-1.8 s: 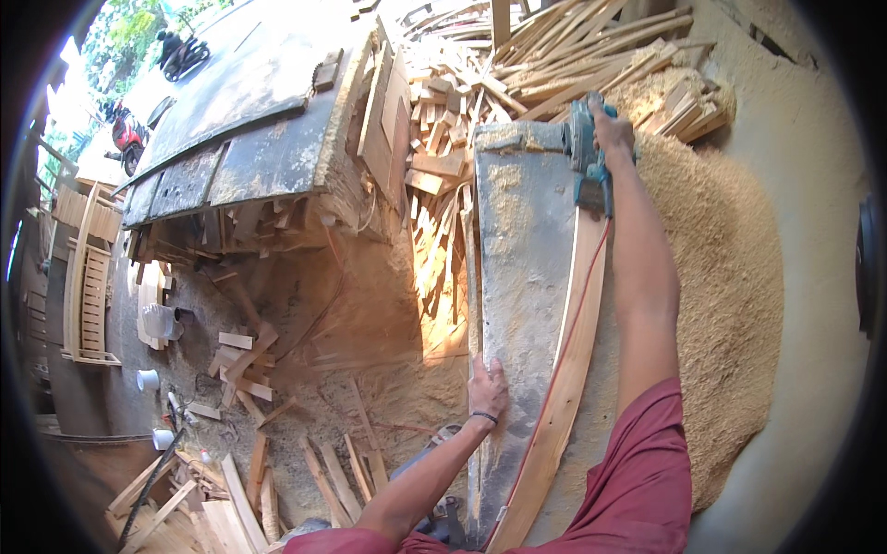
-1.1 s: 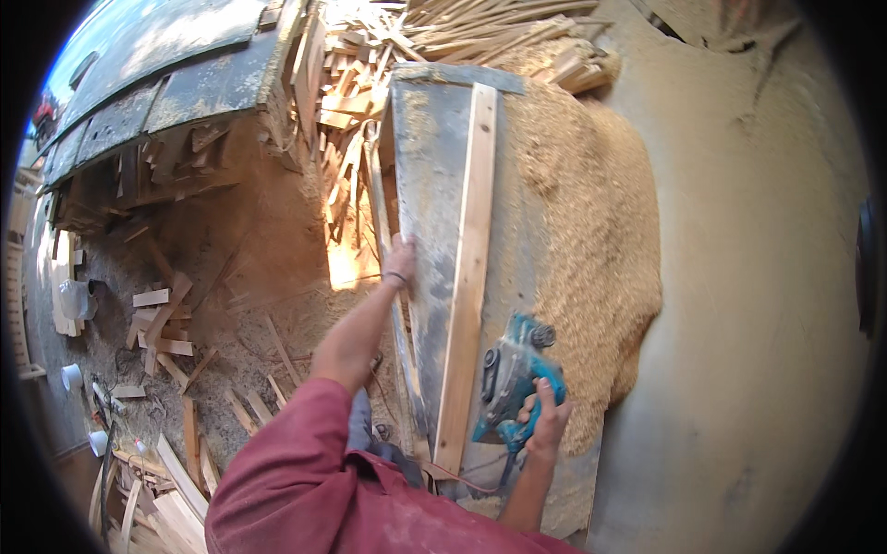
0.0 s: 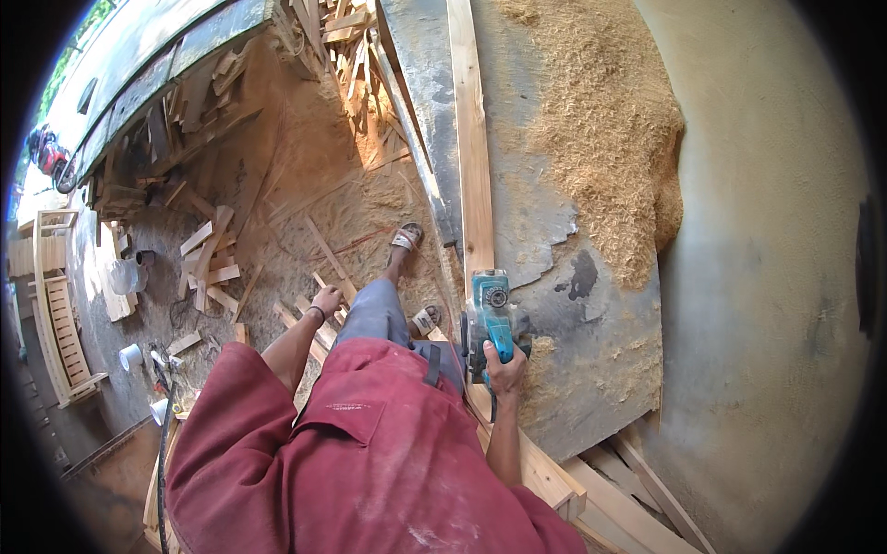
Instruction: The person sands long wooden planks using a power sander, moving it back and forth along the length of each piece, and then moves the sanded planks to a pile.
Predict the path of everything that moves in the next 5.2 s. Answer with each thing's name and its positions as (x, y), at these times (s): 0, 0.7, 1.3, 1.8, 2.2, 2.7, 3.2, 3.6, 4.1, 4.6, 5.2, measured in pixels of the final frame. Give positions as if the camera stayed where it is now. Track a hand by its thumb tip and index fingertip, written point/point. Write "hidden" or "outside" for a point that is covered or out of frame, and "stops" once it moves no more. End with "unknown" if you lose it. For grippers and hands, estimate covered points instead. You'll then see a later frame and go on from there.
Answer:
teal electric planer with red cord: (492, 323) (492, 274) (488, 184) (486, 137) (484, 103) (475, 60) (463, 25) (454, 7) outside outside outside
left hand: (340, 290)/(342, 294) (338, 308)/(338, 311) (346, 280)/(345, 282) (392, 203)/(398, 209) (423, 151)/(420, 151) (433, 143)/(413, 141) (436, 144)/(413, 141) (436, 143)/(415, 144) (436, 145)/(414, 145) (436, 146)/(415, 147) (439, 152)/(417, 151)
right hand: (487, 342)/(491, 350) (489, 288)/(493, 301) (489, 185)/(493, 207) (485, 128)/(487, 151) (480, 88)/(483, 109) (471, 38)/(480, 60) outside/(474, 19) outside outside outside outside

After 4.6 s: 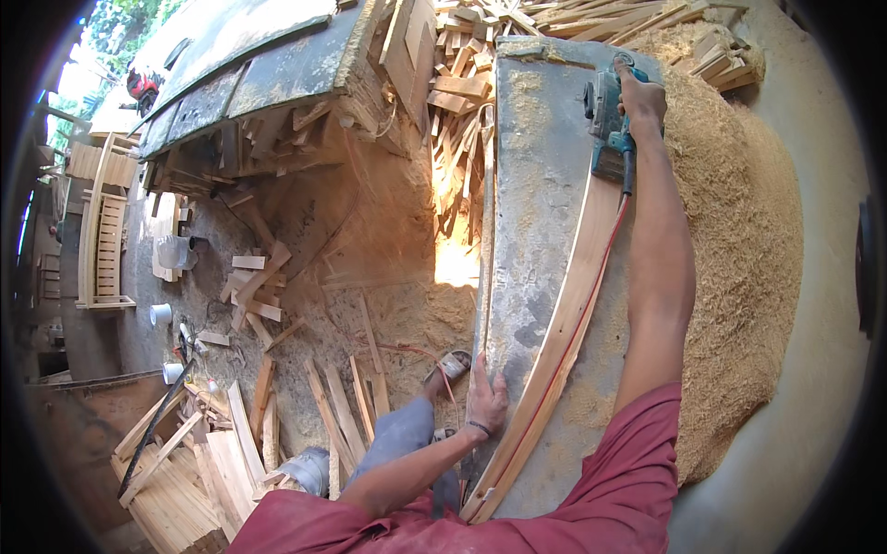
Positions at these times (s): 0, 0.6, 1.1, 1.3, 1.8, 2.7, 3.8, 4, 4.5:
teal electric planer with red cord: (613, 115) (621, 83) (619, 68) (617, 69) (680, 196) outside outside outside outside
long pale wooden plank: (577, 298) (577, 298) (577, 298) (577, 298) (577, 298) (576, 316) (474, 378) (478, 358) (509, 363)
left hand: (500, 375)/(479, 354) (502, 378)/(481, 356) (502, 382)/(480, 360) (503, 387)/(481, 365) (514, 377)/(492, 353) (524, 470)/(522, 430) (426, 466)/(448, 467) (440, 452)/(438, 432) (490, 455)/(464, 405)
right hand: (614, 62)/(624, 95) (620, 32)/(630, 65) (620, 18)/(628, 47) (619, 18)/(629, 49) (725, 174)/(718, 188) outside outside outside outside

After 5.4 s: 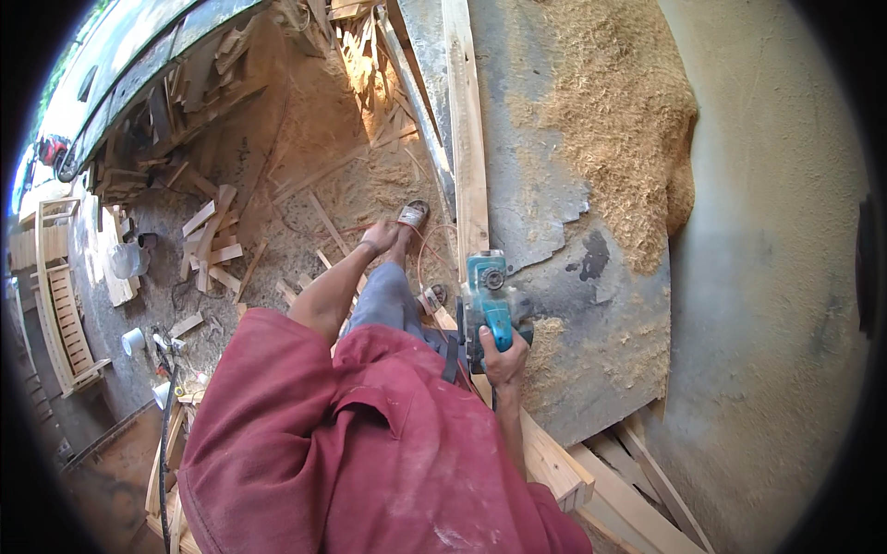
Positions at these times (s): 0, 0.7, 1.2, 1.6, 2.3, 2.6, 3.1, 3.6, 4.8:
teal electric planer with red cord: (491, 307) (477, 288) (474, 241) (471, 188) (468, 132) (471, 131) (469, 106) (465, 67) (462, 29)
long pale wooden plank: (470, 152) (470, 152) (470, 152) (470, 152) (470, 152) (470, 152) (465, 63) (465, 50) (466, 26)
left hand: (395, 228)/(385, 224) (349, 321)/(346, 320) (346, 294)/(344, 294) (349, 288)/(350, 290) (354, 214)/(353, 215) (453, 14)/(448, 3) (474, 24)/(477, 12) (476, 18)/(479, 13) (473, 168)/(487, 165)
right hand: (485, 326)/(491, 336) (462, 310)/(472, 319) (462, 257)/(474, 269) (462, 194)/(473, 211) (461, 131)/(473, 145) (459, 135)/(472, 149) (454, 118)/(466, 134) (453, 74)/(464, 91) (456, 32)/(465, 46)

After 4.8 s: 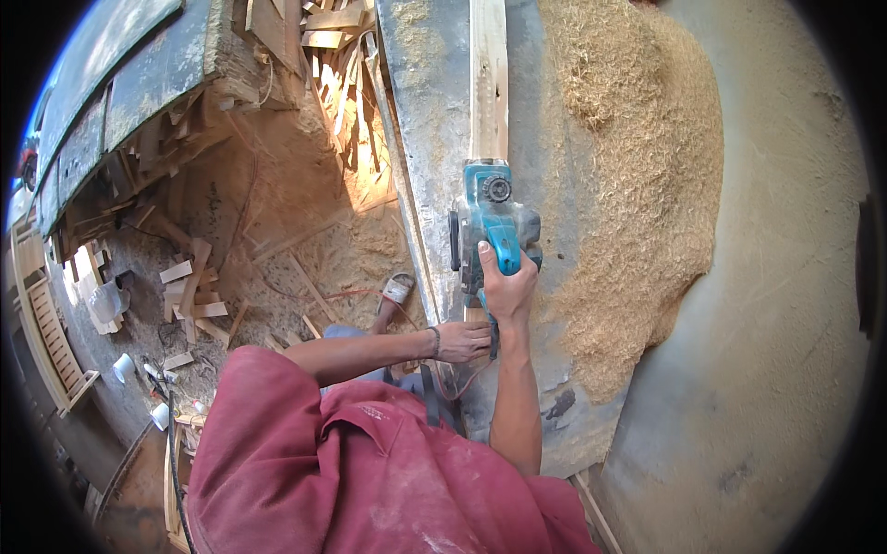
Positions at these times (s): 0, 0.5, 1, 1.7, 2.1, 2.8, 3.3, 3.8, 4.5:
teal electric planer with red cord: (492, 227) (495, 188) (492, 95) (482, 12) outside outside outside outside outside
long pale wooden plank: (489, 138) (488, 114) (485, 125) (488, 27) (488, 27) (488, 27) (488, 27) (488, 27) (493, 38)
left hand: (472, 353)/(486, 346) (502, 338)/(515, 331) (506, 343)/(523, 334) (514, 252)/(526, 236) (510, 198)/(523, 175) (517, 206)/(524, 188) (520, 212)/(521, 192) (519, 212)/(523, 192) (514, 201)/(513, 189)
right hand: (484, 243)/(491, 256) (488, 194)/(493, 207) (486, 71)/(488, 98) outside/(490, 0) outside outside outside outside outside

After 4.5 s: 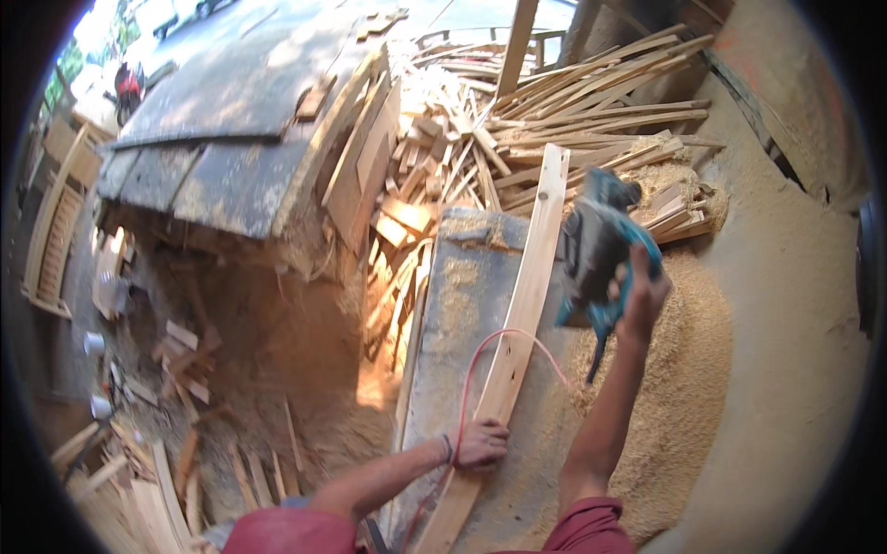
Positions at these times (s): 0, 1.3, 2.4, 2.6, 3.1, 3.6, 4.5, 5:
teal electric planer with red cord: (604, 253) outside outside outside outside outside outside outside
long pale wooden plank: (523, 319) (468, 451) (384, 508) (388, 505) (448, 487) (442, 509) (438, 499) (440, 488)
left hand: (493, 464)/(496, 453) (438, 543)/(429, 503) outside outside outside (368, 546)/(370, 538) (441, 517)/(467, 505) (441, 507)/(462, 483)
right hand: (638, 241)/(626, 252) outside outside outside outside outside outside outside

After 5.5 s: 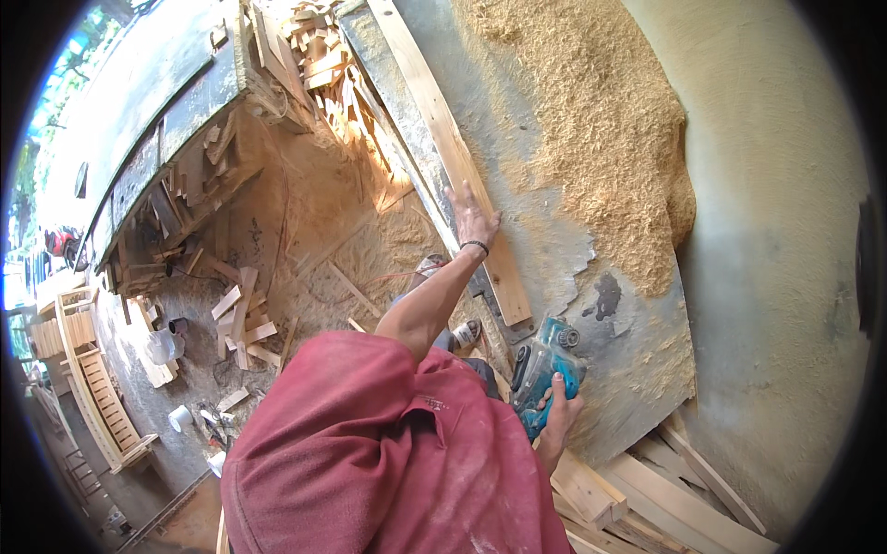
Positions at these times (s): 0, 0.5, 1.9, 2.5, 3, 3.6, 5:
teal electric planer with red cord: (546, 371) (568, 394) (560, 367) (567, 339) (559, 341) (580, 358) (580, 358)
long pale wooden plank: (453, 152) (458, 152) (418, 186) (326, 284) (317, 342) (366, 305) (517, 493)
left hand: (498, 216)/(461, 180) (485, 189)/(461, 162) (418, 205)/(432, 193) (335, 309)/(327, 280) (331, 378)/(330, 359) (362, 306)/(370, 316) (580, 461)/(598, 453)
right hand: (559, 374)/(554, 387) (581, 391)/(573, 404) (584, 355)/(576, 364) (584, 332)/(580, 339) (573, 338)/(568, 347) (514, 364)/(541, 350) (512, 535)/(521, 510)

